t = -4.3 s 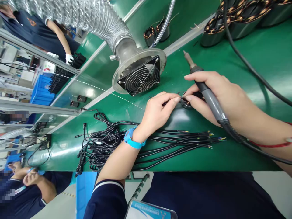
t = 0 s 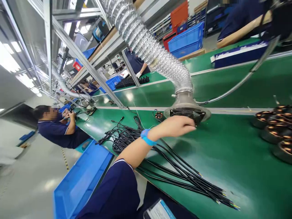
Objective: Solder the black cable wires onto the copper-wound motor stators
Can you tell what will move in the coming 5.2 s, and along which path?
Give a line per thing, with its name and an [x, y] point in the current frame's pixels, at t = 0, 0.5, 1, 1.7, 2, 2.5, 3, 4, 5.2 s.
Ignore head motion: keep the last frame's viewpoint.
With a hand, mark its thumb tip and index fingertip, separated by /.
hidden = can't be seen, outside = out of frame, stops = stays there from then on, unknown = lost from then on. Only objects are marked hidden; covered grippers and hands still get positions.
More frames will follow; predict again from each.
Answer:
grey soldering iron: hidden hidden [266, 157] [213, 151] [208, 151] [209, 153] [223, 153] [220, 151] hidden
copper-wound motor stator: hidden hidden [248, 149] [200, 149] [198, 150] [197, 152] [208, 152] [210, 149] [210, 149]
black cable: hidden hidden hidden hidden hidden hidden [182, 155] [187, 146] [190, 150]
thin silver solder wire: [137, 113] [136, 109] [135, 104] [144, 109] [147, 104] stops
left hand: [194, 128]/[193, 131] [153, 130]/[151, 129] [148, 121]/[149, 123] [189, 145]/[184, 145] [190, 145]/[189, 149] [190, 140]/[188, 144] [190, 149]/[188, 153] [187, 148]/[188, 150] [190, 153]/[187, 154]

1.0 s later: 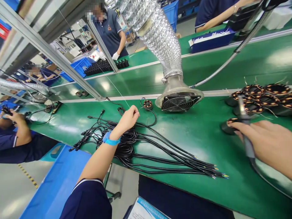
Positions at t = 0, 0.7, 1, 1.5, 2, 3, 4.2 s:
grey soldering iron: [246, 131] [211, 135] [206, 136] [206, 137] [217, 135] [228, 136] outside
copper-wound motor stator: [230, 126] [197, 135] [195, 136] [194, 138] [202, 135] [204, 132] [204, 132]
black cable: hidden hidden hidden hidden [179, 143] [189, 135] [188, 138]
thin silver solder wire: [120, 92] [135, 98] [138, 91] stops
left hand: [139, 113]/[139, 114] [185, 132]/[179, 133] [188, 132]/[186, 137] [186, 127]/[184, 131] [187, 136]/[184, 140] [189, 137]/[187, 138] [190, 141]/[184, 142]
right hand: [239, 132]/[229, 127] [194, 139]/[199, 129] [190, 141]/[194, 129] [190, 142]/[192, 131] [195, 139]/[202, 128] [208, 135]/[211, 124] outside

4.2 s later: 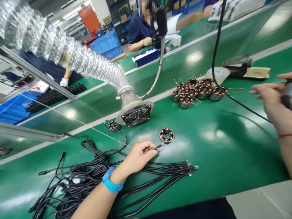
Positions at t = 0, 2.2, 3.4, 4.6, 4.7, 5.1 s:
grey soldering iron: [287, 96] hidden [170, 132] [169, 140] [168, 140] [176, 142]
copper-wound motor stator: [167, 136] hidden [161, 137] stops
black cable: [156, 148] [151, 145] [152, 148] [152, 153] [152, 154] [149, 144]
left hand: [158, 152]/[155, 153] [153, 148]/[152, 149] [153, 150]/[155, 151] [153, 146]/[149, 156] [156, 150]/[153, 159] [155, 142]/[152, 144]

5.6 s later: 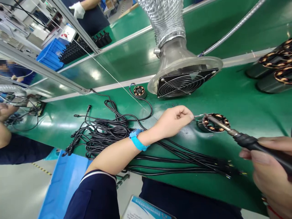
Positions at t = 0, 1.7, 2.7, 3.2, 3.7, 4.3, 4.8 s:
grey soldering iron: [255, 145] hidden [235, 129] [258, 159] [252, 157] [255, 150] [238, 136]
black cable: [186, 119] [187, 117] [187, 122] [188, 126] [187, 125] stops
left hand: [194, 116]/[190, 119] [194, 115]/[191, 117] [193, 124]/[194, 127] [195, 127]/[191, 128] [193, 125]/[190, 127] stops

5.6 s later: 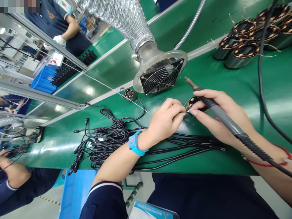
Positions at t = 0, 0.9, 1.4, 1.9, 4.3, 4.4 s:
grey soldering iron: [215, 108] [241, 126] [237, 130] [236, 130] hidden [231, 137]
right hand: [194, 110]/[194, 93] [228, 134]/[229, 125] [226, 135]/[228, 130] [225, 135]/[228, 130] unknown

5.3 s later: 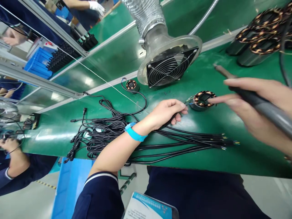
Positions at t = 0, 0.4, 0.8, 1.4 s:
grey soldering iron: [255, 100] [217, 108] [216, 105] [219, 107]
copper-wound motor stator: [203, 100] [201, 109] stops
black cable: [178, 112] [180, 107] [181, 104] [187, 108]
left hand: [185, 105]/[185, 109] [189, 104]/[183, 106] [193, 105]/[184, 109] [197, 111]/[193, 117]
right hand: [224, 101]/[222, 83] [196, 110]/[196, 93] [195, 110]/[195, 92] [198, 105]/[197, 93]

